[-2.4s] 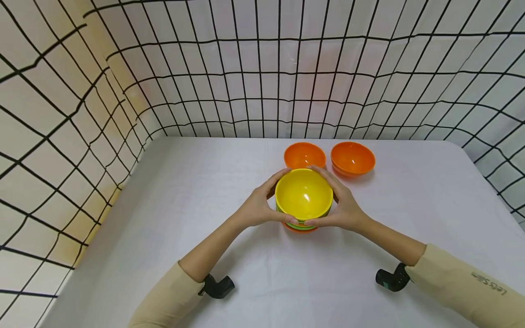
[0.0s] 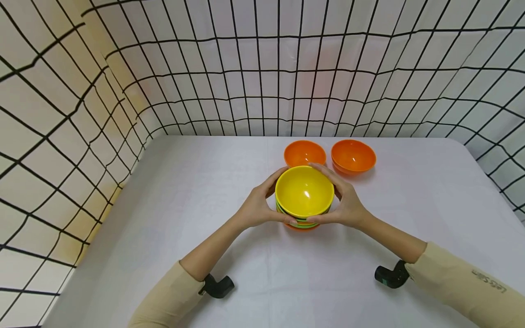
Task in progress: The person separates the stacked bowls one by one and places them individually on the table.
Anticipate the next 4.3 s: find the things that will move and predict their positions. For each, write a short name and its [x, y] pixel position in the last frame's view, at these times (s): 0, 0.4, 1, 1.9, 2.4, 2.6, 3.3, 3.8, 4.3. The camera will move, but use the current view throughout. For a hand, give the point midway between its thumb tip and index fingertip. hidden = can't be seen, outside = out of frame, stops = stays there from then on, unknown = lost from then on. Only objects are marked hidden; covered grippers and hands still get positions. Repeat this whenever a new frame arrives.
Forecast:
yellow plastic bowl: [304, 192] [306, 190] [315, 179] [334, 169] [356, 161] [364, 160] [380, 159] [393, 158] [407, 154]
right hand: [313, 191] [316, 189] [325, 179] [342, 169] [364, 163] [372, 161] [388, 160] [400, 157] [413, 152]

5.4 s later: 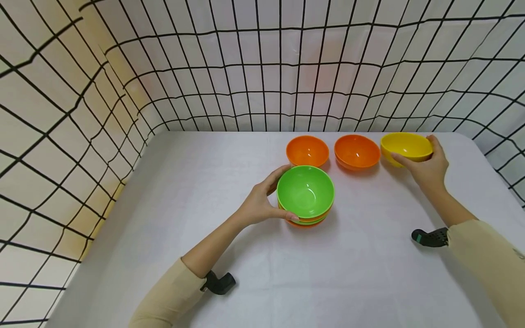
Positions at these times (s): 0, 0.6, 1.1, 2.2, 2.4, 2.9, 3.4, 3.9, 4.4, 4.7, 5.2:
right hand: [415, 144] [416, 148] [416, 153] [407, 144] [396, 144] [379, 145] [351, 160] [334, 174] [323, 183] [318, 186] [314, 191]

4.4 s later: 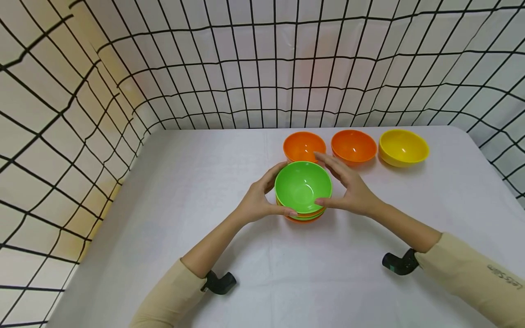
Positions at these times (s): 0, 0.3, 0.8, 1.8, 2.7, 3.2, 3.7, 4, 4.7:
green plastic bowl: [304, 188] [304, 188] [304, 187] [305, 184] [305, 182] [305, 180] [311, 173] [319, 168] [329, 163]
right hand: [320, 179] [315, 181] [311, 187] [312, 184] [312, 181] [314, 180] [320, 173] [329, 169] [339, 164]

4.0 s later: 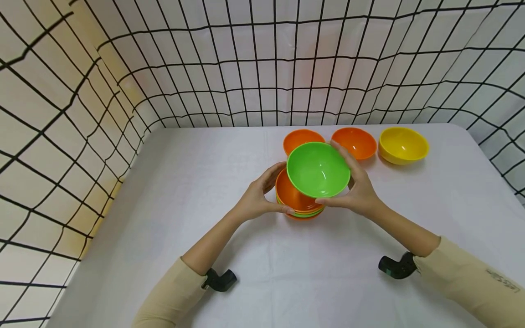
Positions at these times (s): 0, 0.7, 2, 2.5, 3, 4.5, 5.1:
green plastic bowl: [318, 170] [328, 165] [362, 157] [370, 156] [387, 154] [443, 136] [455, 134]
right hand: [328, 171] [338, 167] [371, 160] [377, 159] [394, 157] [448, 137] [461, 133]

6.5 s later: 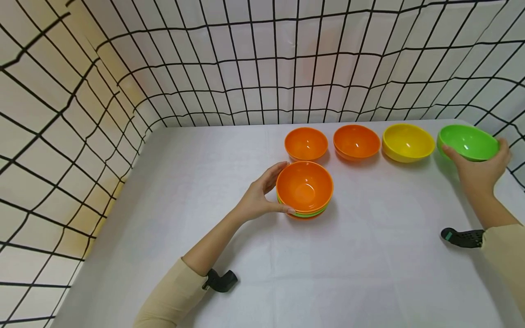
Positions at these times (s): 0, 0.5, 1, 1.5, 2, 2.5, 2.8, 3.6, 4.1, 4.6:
green plastic bowl: [468, 144] [469, 145] [468, 147] [467, 150] [470, 155] stops
right hand: [476, 141] [477, 143] [475, 146] [475, 149] [483, 150] [487, 144] [479, 141] [428, 143] [361, 167] [315, 189]

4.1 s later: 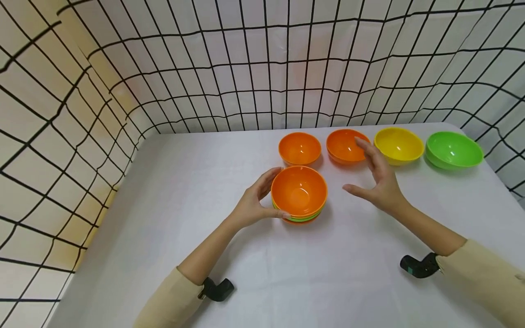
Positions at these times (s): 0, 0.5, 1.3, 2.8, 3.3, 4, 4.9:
orange plastic bowl: [299, 191] [299, 191] [298, 191] [300, 190] [301, 187] [309, 180] [323, 176]
right hand: [353, 165] [310, 188] [303, 191] [306, 189] [309, 186] [317, 179] [331, 175]

